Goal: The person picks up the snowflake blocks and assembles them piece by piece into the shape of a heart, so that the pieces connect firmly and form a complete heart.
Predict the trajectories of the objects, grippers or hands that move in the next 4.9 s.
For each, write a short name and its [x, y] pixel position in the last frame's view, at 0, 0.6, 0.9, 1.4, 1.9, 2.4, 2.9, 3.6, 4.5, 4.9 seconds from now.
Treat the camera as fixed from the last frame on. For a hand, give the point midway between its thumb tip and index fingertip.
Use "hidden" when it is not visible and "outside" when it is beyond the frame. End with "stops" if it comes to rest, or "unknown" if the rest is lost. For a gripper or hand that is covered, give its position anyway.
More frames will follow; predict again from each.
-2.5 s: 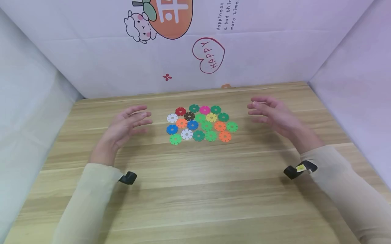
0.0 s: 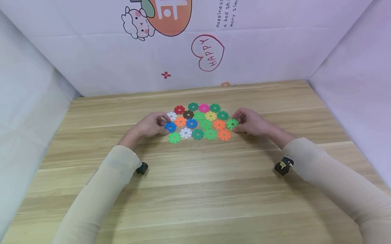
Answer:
blue snowflake block: [171, 127] [169, 126] [170, 124] [171, 120] [178, 118] [190, 118] [200, 120] stops
light green snowflake block: [232, 124] [233, 124] [233, 124] [233, 121] [228, 117] [223, 117] [215, 119] [213, 120] stops
left hand: [173, 127] [171, 125] [170, 124] [171, 122] [179, 118] [190, 118] [199, 119] stops
right hand: [237, 124] [239, 122] [239, 123] [240, 122] [237, 118] [230, 119] [223, 121] [221, 123] stops

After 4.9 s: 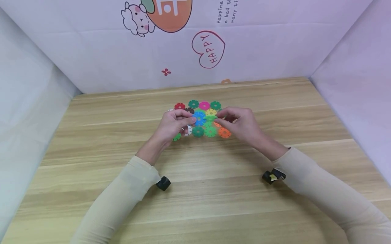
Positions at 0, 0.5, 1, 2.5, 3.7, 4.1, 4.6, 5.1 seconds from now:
blue snowflake block: [199, 119] [199, 119] [197, 120] [205, 116] [225, 119] [227, 124] [223, 124] [214, 122]
light green snowflake block: [211, 119] [210, 119] [207, 119] [213, 109] [230, 111] [231, 116] [227, 116] [218, 112]
dark green snowflake block: [198, 131] [198, 131] [198, 131] [198, 131] [199, 131] [200, 130] [196, 125] [199, 116]
left hand: [199, 118] [198, 119] [197, 120] [203, 117] [204, 129] [204, 130] [201, 123] [200, 115]
right hand: [219, 121] [218, 121] [216, 123] [215, 118] [232, 121] [236, 124] [231, 125] [222, 123]

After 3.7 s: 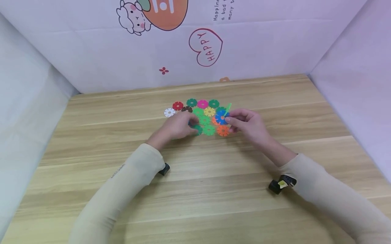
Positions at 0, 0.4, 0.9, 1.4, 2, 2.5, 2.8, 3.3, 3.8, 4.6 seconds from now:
blue snowflake block: [222, 117] [225, 123] [221, 122] [211, 120] [210, 122] [208, 125] [208, 126] [207, 122] stops
light green snowflake block: [228, 109] [229, 114] [224, 114] [216, 111] [213, 112] [212, 115] [210, 116] [211, 113] stops
dark green snowflake block: [197, 129] [198, 129] [194, 124] [197, 115] [198, 118] [200, 121] [202, 123] [199, 119] stops
left hand: [202, 128] [202, 129] [199, 122] [197, 114] [201, 119] [204, 122] [204, 124] [196, 120] stops
right hand: [230, 120] [233, 122] [228, 123] [220, 121] [217, 123] stops

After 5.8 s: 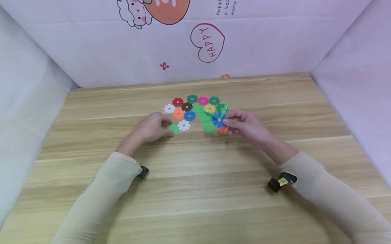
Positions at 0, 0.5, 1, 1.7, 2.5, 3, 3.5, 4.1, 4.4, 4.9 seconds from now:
blue snowflake block: [219, 120] [221, 120] [220, 119] [216, 117] [214, 118] [212, 120] [212, 121] [211, 117] [211, 116] [212, 111]
light green snowflake block: [224, 110] [226, 110] [225, 110] [220, 108] [218, 108] [215, 110] [215, 110] [215, 107] [214, 106] [217, 102]
dark green snowflake block: [210, 115] [212, 114] [210, 114] [206, 112] [203, 113] [202, 117] [202, 118] [201, 115] [201, 114] [202, 108]
light green snowflake block: [173, 129] [173, 129] [176, 124] [190, 114] [191, 114] [192, 116] [194, 115] [194, 112] [194, 112] [194, 104]
left hand: [177, 129] [176, 131] [179, 124] [191, 116] [192, 114] [194, 115] [195, 114] [196, 112] [195, 110] [192, 105]
right hand: [227, 122] [229, 121] [228, 121] [224, 119] [222, 119] [220, 119] [220, 121] [220, 118] [219, 116] [220, 113]

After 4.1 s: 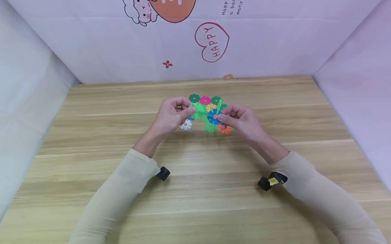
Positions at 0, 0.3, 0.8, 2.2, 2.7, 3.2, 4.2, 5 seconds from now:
blue snowflake block: [214, 117] [214, 116] [216, 111] [213, 135] [220, 134] [224, 133] stops
light green snowflake block: [219, 106] [217, 105] [221, 101] [222, 132] [229, 131] stops
dark green snowflake block: [205, 114] [205, 113] [206, 107] [209, 124] [217, 123] stops
light green snowflake block: [198, 111] [198, 111] [198, 103] [207, 114] [214, 114] [218, 115] [215, 117] [212, 117]
white snowflake block: [186, 125] [186, 125] [186, 125] [186, 125] [186, 125] [187, 124] [184, 125] [197, 116]
left hand: [199, 111] [198, 109] [196, 104] [207, 112] [193, 123] [189, 123] [189, 126] [198, 117]
right hand: [223, 118] [222, 116] [224, 113] [215, 113] [222, 113] [227, 113] [225, 114] [221, 113]

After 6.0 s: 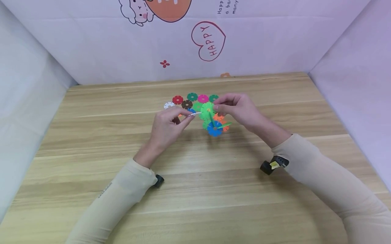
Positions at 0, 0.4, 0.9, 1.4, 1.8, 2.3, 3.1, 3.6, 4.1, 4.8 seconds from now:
blue snowflake block: [214, 129] [213, 129] [212, 131] [213, 131] [210, 133] [216, 126] [218, 119] [211, 105] stops
light green snowflake block: [224, 125] [223, 127] [220, 129] [222, 128] [220, 131] [223, 121] [223, 114] [214, 95] stops
dark green snowflake block: [211, 119] [210, 119] [208, 120] [210, 120] [206, 122] [209, 117] [210, 114] [202, 104] stops
light green snowflake block: [207, 110] [207, 110] [205, 111] [205, 111] [203, 112] [203, 110] [203, 109] [192, 100] stops
left hand: [197, 116] [198, 116] [199, 118] [201, 119] [200, 120] [202, 121] [202, 109] [192, 101] stops
right hand: [218, 107] [217, 107] [215, 109] [215, 110] [212, 112] [211, 107] [213, 102] [225, 103] [213, 111] [217, 111]

